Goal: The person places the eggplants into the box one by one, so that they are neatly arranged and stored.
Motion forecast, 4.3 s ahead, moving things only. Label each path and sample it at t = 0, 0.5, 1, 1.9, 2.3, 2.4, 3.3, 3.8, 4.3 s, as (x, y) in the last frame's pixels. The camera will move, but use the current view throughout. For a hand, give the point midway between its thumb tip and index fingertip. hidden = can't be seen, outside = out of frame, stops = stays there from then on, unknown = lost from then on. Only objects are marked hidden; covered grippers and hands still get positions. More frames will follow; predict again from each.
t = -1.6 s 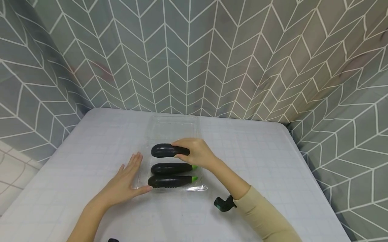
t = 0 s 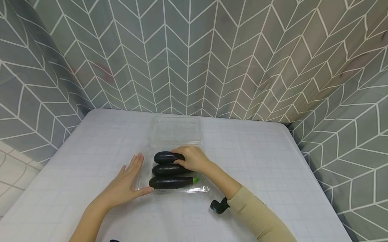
right hand: (170, 158) (171, 159) (173, 160) (176, 166) (181, 168) (181, 168) (188, 164) (200, 157) (205, 151)

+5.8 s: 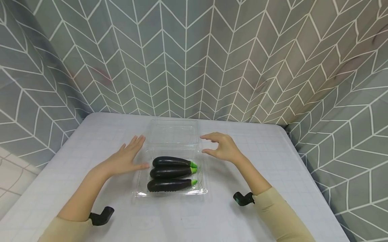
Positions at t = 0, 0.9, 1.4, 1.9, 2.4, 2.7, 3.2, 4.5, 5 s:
left hand: (143, 151) (144, 141) (144, 141) (145, 142) (146, 141) (145, 139) (141, 138) (138, 132) (137, 131)
right hand: (200, 145) (200, 142) (198, 142) (198, 144) (199, 144) (199, 142) (199, 143) (204, 133) (204, 130)

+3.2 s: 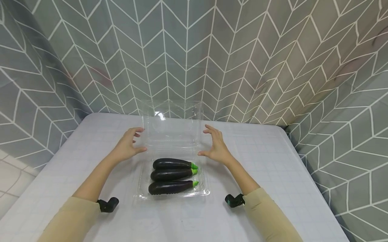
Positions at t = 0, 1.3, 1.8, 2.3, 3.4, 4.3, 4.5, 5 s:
clear plastic clamshell box with hinged lid: (172, 151) (173, 153) (173, 154) (173, 155) (171, 158) (171, 163) (171, 167) (169, 174)
left hand: (141, 139) (139, 133) (137, 131) (134, 129) (131, 124) (130, 140) (131, 153) (127, 188)
right hand: (200, 144) (204, 134) (205, 131) (206, 131) (206, 131) (208, 143) (207, 157) (203, 190)

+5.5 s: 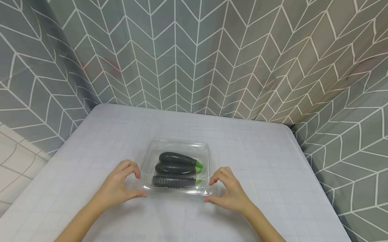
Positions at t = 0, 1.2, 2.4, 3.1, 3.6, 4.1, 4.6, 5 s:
right hand: (207, 195) (211, 193) (213, 191) stops

